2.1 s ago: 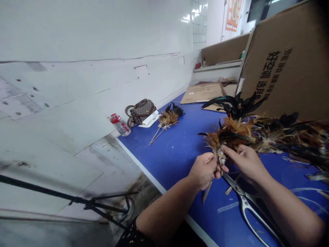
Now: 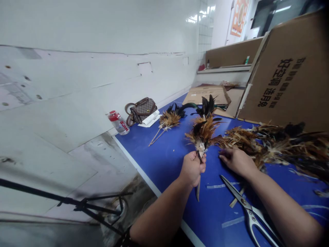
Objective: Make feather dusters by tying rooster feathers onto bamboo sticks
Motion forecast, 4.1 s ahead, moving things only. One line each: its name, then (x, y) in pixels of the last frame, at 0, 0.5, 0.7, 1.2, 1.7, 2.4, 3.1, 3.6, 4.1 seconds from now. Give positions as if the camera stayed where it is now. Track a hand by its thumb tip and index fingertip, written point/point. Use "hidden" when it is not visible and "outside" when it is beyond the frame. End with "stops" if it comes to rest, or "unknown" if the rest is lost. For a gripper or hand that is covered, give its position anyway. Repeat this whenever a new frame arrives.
brown and black feather duster on a bamboo stick: (203, 133) (206, 134) (205, 134) (205, 134) (212, 133) (221, 137) (221, 139) (220, 138) (241, 143)
small tuft of brown feathers: hidden (225, 146) (225, 148) (206, 147) (209, 145) (218, 150) hidden hidden hidden
left hand: (206, 151)/(205, 155) (209, 152)/(207, 157) (209, 152)/(207, 157) (211, 154)/(209, 160) (216, 157)/(214, 161) (219, 160)/(218, 164) (222, 160)/(216, 165) (220, 159)/(216, 165) (240, 170)/(230, 176)
right hand: (221, 156)/(221, 155) (228, 156)/(232, 158) (230, 155)/(232, 158) (211, 155)/(211, 157) (211, 155)/(214, 164) (215, 159)/(221, 164) (219, 158)/(228, 164) (220, 158)/(225, 164) (222, 158)/(225, 165)

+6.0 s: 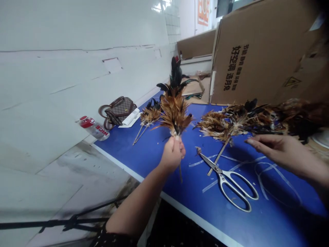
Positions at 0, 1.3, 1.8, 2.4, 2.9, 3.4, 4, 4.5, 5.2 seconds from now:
brown and black feather duster on a bamboo stick: (175, 116) (167, 120) (173, 119) (180, 118) (185, 122) (193, 122) (206, 125) (205, 127) (176, 121)
small tuft of golden-brown feathers: hidden hidden (219, 127) (217, 125) (200, 149) (214, 130) (210, 136) (204, 139) hidden
small tuft of dark feathers: hidden hidden (216, 136) (211, 143) stops
left hand: (182, 133)/(180, 143) (171, 140)/(171, 148) (177, 140)/(176, 146) (184, 140)/(184, 146) (189, 143)/(187, 149) (192, 146)/(193, 150) (202, 152)/(202, 151) (200, 152)/(202, 151) (184, 138)/(182, 146)
right hand: (246, 142)/(244, 143) (220, 131)/(221, 133) (222, 130)/(224, 132) (220, 138)/(220, 135) (207, 152)/(212, 155) (212, 143)/(214, 143) (205, 145)/(207, 144) (201, 148)/(207, 151) (226, 143)/(226, 144)

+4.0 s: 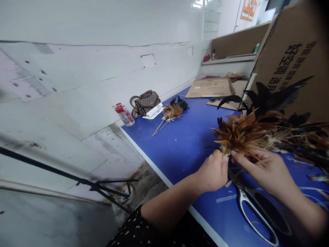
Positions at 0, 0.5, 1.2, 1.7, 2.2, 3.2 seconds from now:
brown and black feather duster on a bamboo stick: (238, 133) (236, 135) (204, 122) (207, 124) (230, 119) (279, 138)
small tuft of golden-brown feathers: (241, 145) (232, 148) hidden hidden hidden hidden
translucent white tying string: hidden hidden (271, 186) (252, 171) (259, 170) (286, 168)
left hand: (226, 160)/(225, 160) (224, 160)/(226, 160) (210, 141)/(204, 149) (211, 143)/(206, 151) (231, 142)/(226, 153) (280, 166)/(261, 171)
right hand: (233, 154)/(234, 153) (227, 156)/(232, 161) (261, 159)/(258, 160) (250, 170)/(245, 164) unknown

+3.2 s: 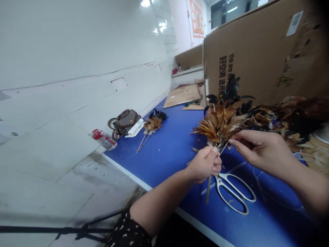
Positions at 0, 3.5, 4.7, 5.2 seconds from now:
brown and black feather duster on a bamboo stick: (220, 126) (201, 108) (213, 135) (220, 136)
translucent white tying string: (225, 147) (206, 141) (225, 159) (228, 157)
left hand: (223, 146)/(217, 155) (192, 132)/(191, 138) (215, 149)/(212, 162) unknown
right hand: (232, 142)/(231, 143) (220, 148)/(227, 158) unknown

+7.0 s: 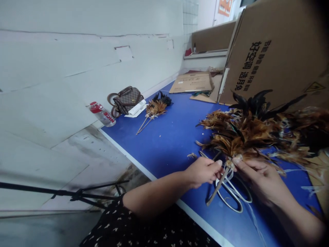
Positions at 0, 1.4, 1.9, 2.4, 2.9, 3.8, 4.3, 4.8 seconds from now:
brown and black feather duster on a bamboo stick: (238, 141) (223, 145) (220, 147) (218, 146) (215, 146) (207, 143) (203, 143) (205, 143)
translucent white tying string: (225, 171) (220, 167) (218, 164) (219, 164) (218, 164) (218, 152) (205, 153) (203, 163)
left hand: (224, 161)/(222, 175) (223, 161)/(222, 165) (215, 159)/(216, 160) (219, 157)/(219, 161) (221, 160)/(220, 165) (224, 161)/(219, 161) (222, 165)/(217, 166) (219, 159)/(215, 162)
right hand: (234, 163)/(231, 168) (218, 167)/(221, 176) (219, 164)/(223, 177) (217, 166)/(221, 177) (214, 169)/(218, 180) (212, 138)/(212, 146) (196, 137)/(199, 146) (219, 157)/(218, 157)

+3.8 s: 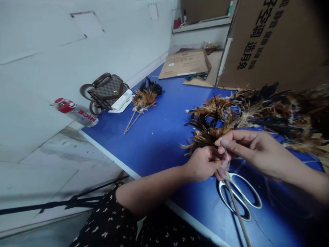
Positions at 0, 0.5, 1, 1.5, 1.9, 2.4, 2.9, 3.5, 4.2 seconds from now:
translucent white tying string: (226, 155) (209, 158) (207, 168) (212, 176) (215, 172) (222, 180) (221, 182) (222, 183) (223, 185)
left hand: (233, 166)/(225, 163) (232, 172)/(223, 170) (228, 165)/(221, 164) (226, 170)/(219, 165) (219, 168)/(220, 169) (223, 180)/(224, 174) (221, 181)/(223, 173) (222, 182)/(223, 174) (223, 181)/(223, 176)
right hand: (221, 142)/(217, 149) (197, 140)/(201, 149) (228, 162)/(224, 159) (224, 165)/(221, 168) (219, 159)/(213, 156) (225, 168)/(219, 169) (231, 169)/(231, 172) (228, 174)/(228, 175) (230, 174)/(222, 172)

